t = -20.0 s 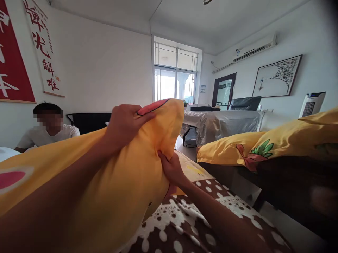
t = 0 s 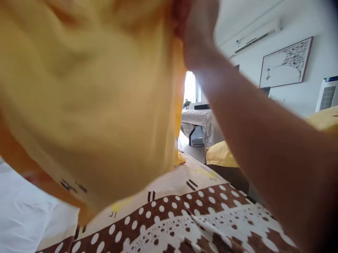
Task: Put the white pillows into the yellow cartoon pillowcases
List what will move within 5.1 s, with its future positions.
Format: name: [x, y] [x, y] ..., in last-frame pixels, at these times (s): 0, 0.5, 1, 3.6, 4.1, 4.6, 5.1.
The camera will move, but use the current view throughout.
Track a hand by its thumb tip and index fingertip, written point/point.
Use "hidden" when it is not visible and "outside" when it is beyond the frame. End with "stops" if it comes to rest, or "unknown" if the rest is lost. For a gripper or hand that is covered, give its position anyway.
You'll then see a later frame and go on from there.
pillow in yellow cartoon pillowcase: hidden [94, 143] [19, 200] [149, 242] [132, 201] [130, 207] [128, 197]

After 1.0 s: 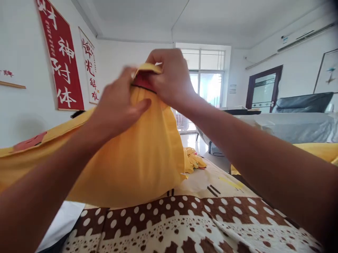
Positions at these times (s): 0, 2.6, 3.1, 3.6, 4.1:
pillow in yellow cartoon pillowcase: [114, 156] [184, 219] [155, 190] [156, 194] [157, 183]
left hand: [138, 102]/[130, 88] [171, 169]/[174, 180] [198, 211]/[198, 197] [201, 203]/[203, 193] [194, 198]/[194, 203]
right hand: [144, 74]/[147, 80] [225, 178]/[225, 173] [187, 176]/[183, 177] [196, 167]/[195, 169] [178, 174]/[174, 175]

